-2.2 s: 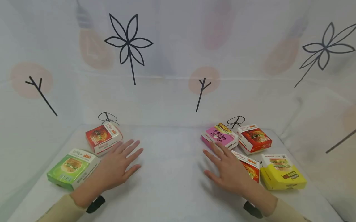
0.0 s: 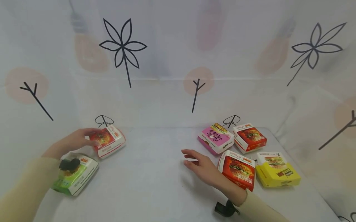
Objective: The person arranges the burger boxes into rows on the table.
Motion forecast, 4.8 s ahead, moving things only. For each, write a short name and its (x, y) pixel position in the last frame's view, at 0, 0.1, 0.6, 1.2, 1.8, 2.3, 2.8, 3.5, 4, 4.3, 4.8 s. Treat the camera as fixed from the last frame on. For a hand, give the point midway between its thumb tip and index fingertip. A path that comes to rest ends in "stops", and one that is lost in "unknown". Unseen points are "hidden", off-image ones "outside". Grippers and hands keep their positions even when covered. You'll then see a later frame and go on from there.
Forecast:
red and white burger box: (108, 141) (110, 141) (124, 145) (137, 147) (139, 145) (139, 144) (139, 144) stops
left hand: (105, 138) (107, 139) (122, 142) (135, 143) (138, 142) (137, 141) (134, 143) (137, 144) (134, 144) (135, 145) (132, 144)
right hand: (187, 157) (186, 156) (178, 149) (167, 144) (157, 139) (157, 140) (156, 142) (153, 146) (157, 141) (157, 136) (156, 140)

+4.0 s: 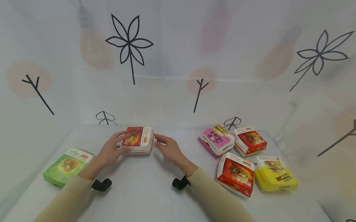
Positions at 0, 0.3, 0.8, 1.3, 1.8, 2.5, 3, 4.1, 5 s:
left hand: (135, 142) (136, 142) (133, 141) (130, 139) (135, 142) (135, 140) (135, 138) (129, 135) (68, 149)
right hand: (159, 140) (158, 135) (157, 139) (156, 141) (154, 146) (152, 143) (152, 140) (153, 138) (157, 144)

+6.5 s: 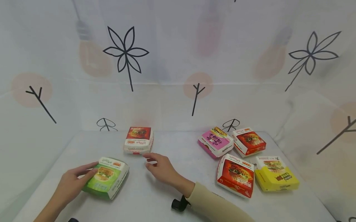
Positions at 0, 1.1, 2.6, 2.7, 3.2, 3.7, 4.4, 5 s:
green and white burger box: (106, 178) (131, 175) stops
left hand: (102, 166) (130, 168) (122, 167) (122, 167) (126, 169) (128, 174) (128, 174) (122, 172)
right hand: (148, 161) (147, 164) (147, 171) (146, 171) (148, 172) (151, 170) (150, 170) (149, 175)

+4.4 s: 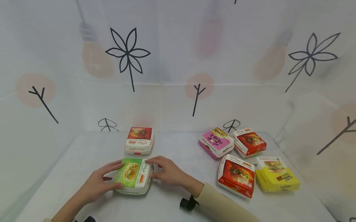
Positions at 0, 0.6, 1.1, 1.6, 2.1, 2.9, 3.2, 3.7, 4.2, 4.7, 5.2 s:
left hand: (129, 174) (123, 172) (124, 169) (129, 173) (132, 177) (133, 180) (134, 179) (134, 177) stops
right hand: (151, 170) (150, 175) (147, 178) (146, 177) (145, 180) (145, 180) (143, 182) (143, 180) (143, 179) (154, 167) (185, 142)

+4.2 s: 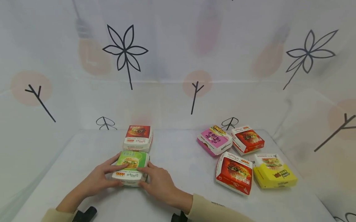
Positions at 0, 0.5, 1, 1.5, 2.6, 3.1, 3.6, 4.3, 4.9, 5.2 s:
pink burger box: (215, 141) (215, 141) (215, 141) (215, 141) (209, 141) (193, 141) (178, 141) (172, 141) stops
right hand: (141, 177) (153, 165) (183, 140) (217, 129) (221, 137) (205, 136) (190, 137) (185, 134) stops

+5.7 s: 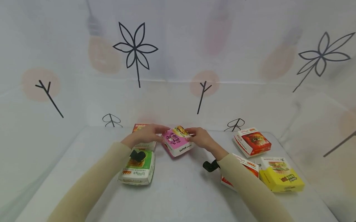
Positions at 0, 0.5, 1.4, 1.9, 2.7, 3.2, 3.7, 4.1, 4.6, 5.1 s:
left hand: (173, 136) (180, 138) (177, 139) (177, 139) (183, 140) (182, 141) (178, 140) stops
right hand: (190, 135) (190, 135) (193, 137) (191, 139) (189, 140) (190, 141) (190, 141) (190, 140) (200, 134) (230, 142)

